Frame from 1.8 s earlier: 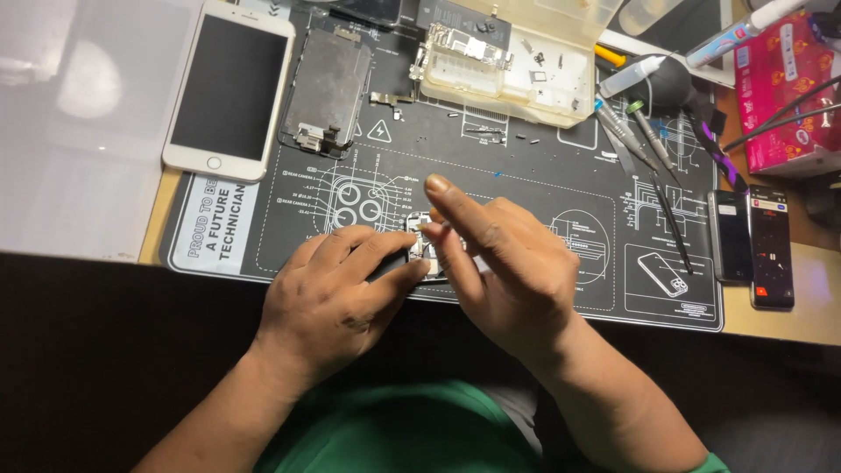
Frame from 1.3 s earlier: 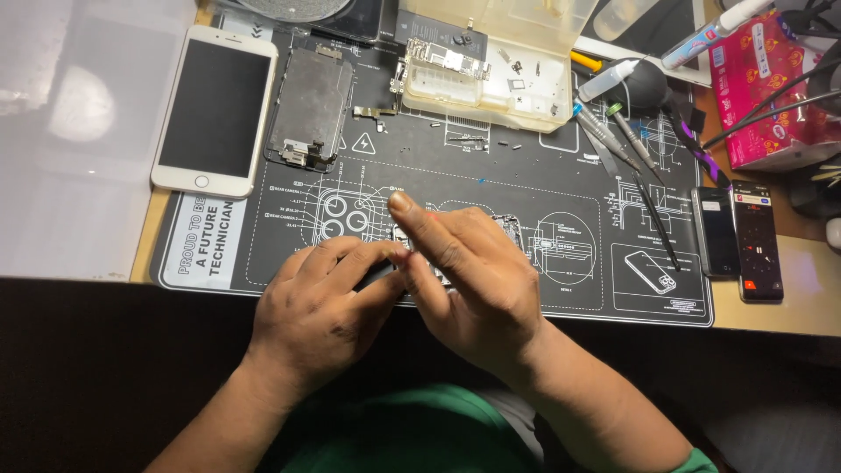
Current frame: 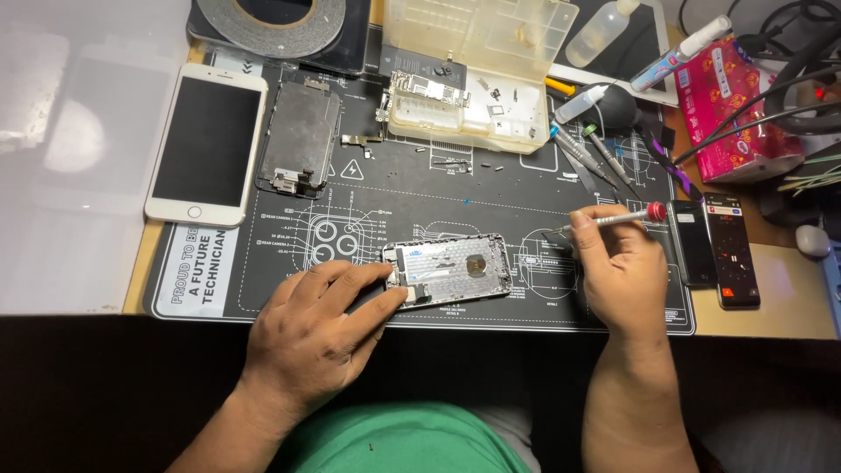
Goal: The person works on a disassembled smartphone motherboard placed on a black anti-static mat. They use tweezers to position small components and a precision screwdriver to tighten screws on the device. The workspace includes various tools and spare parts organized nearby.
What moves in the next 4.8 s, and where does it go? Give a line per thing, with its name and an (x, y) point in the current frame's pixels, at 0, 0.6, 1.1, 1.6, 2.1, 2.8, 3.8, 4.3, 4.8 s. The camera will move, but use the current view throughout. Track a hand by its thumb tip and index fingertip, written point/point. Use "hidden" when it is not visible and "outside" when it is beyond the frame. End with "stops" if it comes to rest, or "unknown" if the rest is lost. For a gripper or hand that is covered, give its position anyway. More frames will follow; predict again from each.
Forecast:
silver precision screwdriver with red cap: (612, 219) (656, 70) (629, 105) (626, 109) (625, 108) (613, 107) (608, 110) (621, 112) (560, 163)
left hand: (387, 307)/(402, 292) (386, 312)/(402, 293) (395, 305)/(382, 268) (397, 306)/(387, 268) (400, 306)/(392, 267) (402, 304)/(393, 267) (410, 299)/(403, 276) stops
right hand: (579, 217)/(577, 223) (623, 68)/(627, 58) (597, 102)/(600, 96) (593, 104)/(594, 97) (593, 102)/(593, 97) (582, 106)/(583, 103) (579, 108)/(580, 110) (591, 110)/(590, 112) (546, 179)/(541, 180)

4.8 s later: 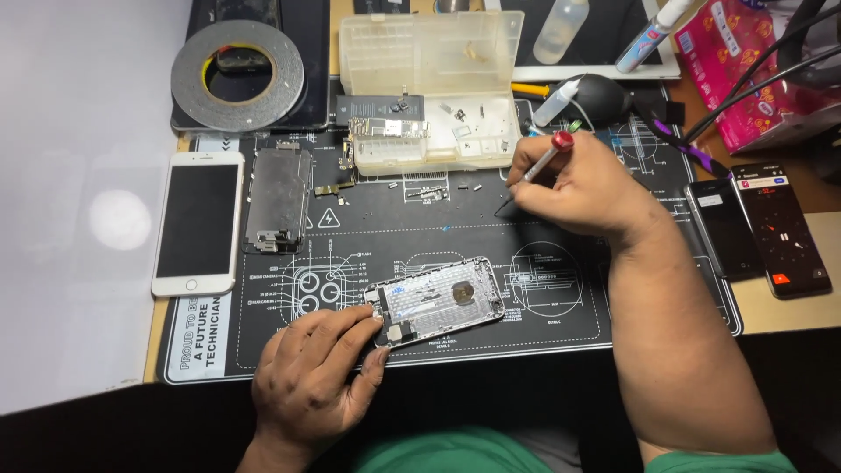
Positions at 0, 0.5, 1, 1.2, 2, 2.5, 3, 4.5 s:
silver precision screwdriver with red cap: (534, 173) (544, 157) (560, 147) (527, 167) (465, 194) (466, 198) (468, 196) (457, 248)
open silver phone housing: (436, 302) (438, 301) (436, 303) (433, 308) (430, 309) (430, 309) (430, 309) (412, 312)
left hand: (382, 344)/(378, 320) (382, 346)/(378, 320) (382, 347)/(378, 321) (367, 323)/(359, 299) (417, 261)/(418, 247) (407, 260)/(415, 251) (406, 258)/(414, 249) (404, 353)/(397, 342)
right hand: (521, 193)/(519, 195) (534, 175)/(532, 183) (531, 163)/(528, 156) (504, 182)/(503, 179) (453, 200)/(448, 205) (453, 205)/(446, 207) (452, 209)/(445, 208) (440, 272)/(443, 272)

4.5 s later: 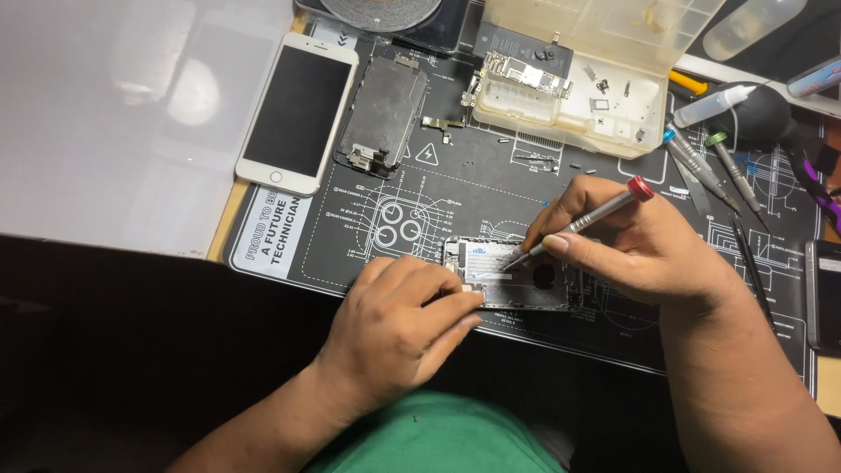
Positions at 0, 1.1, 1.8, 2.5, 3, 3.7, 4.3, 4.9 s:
silver precision screwdriver with red cap: (580, 223) (543, 278) (542, 280) (521, 300) hidden hidden (503, 302) (692, 189)
left hand: (480, 312)/(477, 300) (472, 318)/(472, 312) (469, 319)/(473, 312) (473, 316)/(464, 319) (474, 321)/(472, 315) (473, 319)/(473, 311) (476, 317)/(476, 309) (479, 318)/(479, 282)
right hand: (552, 243)/(550, 245) (524, 306)/(506, 287) (523, 308)/(505, 290) (499, 326)/(483, 299) (498, 316)/(488, 294) (520, 301)/(501, 273) (513, 299)/(501, 274) (671, 192)/(736, 119)

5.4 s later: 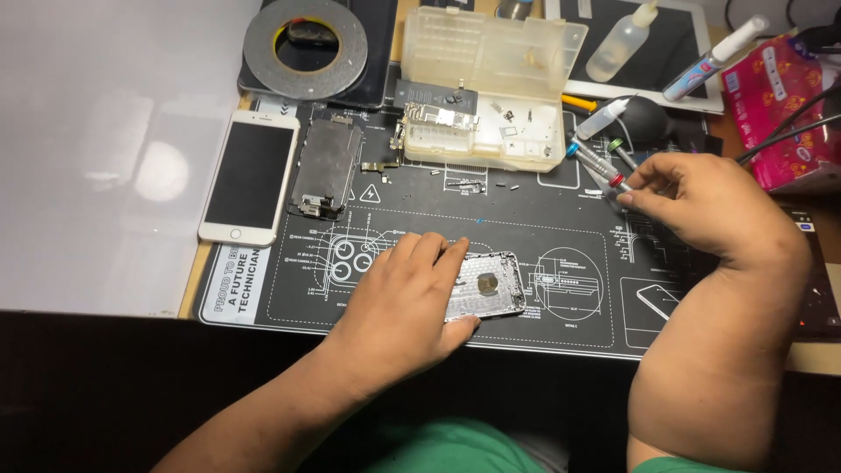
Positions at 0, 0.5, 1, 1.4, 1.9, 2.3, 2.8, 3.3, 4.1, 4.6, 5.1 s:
silver precision screwdriver with red cap: (633, 198) (650, 195) stops
open silver phone housing: (463, 285) (468, 279) (431, 267) (425, 276) (413, 283) (413, 283) (415, 282) (414, 280) (418, 278) (423, 279) (454, 287)
phone logic board: (438, 118) (438, 118) (438, 118) (434, 118) (432, 117) (431, 118) (450, 105) (545, 138) (571, 260) stops
left hand: (473, 326)/(463, 242) (449, 256)/(466, 218) (424, 279)/(378, 202) (428, 300)/(365, 227) (367, 304)/(335, 245) (363, 300)/(343, 252) (363, 299)/(344, 256) (368, 290)/(354, 270) (373, 304)/(351, 257) (403, 312)/(386, 213) (421, 335)/(415, 231)
right hand: (621, 199)/(631, 198) (639, 191)/(643, 189) (528, 163)/(525, 139) (462, 142)/(450, 115) (457, 136)/(450, 123) (464, 130)/(458, 130) (484, 111)/(475, 111) (571, 159)/(562, 148) (580, 237)/(571, 236) (558, 186)/(555, 180) (660, 228)/(673, 236)

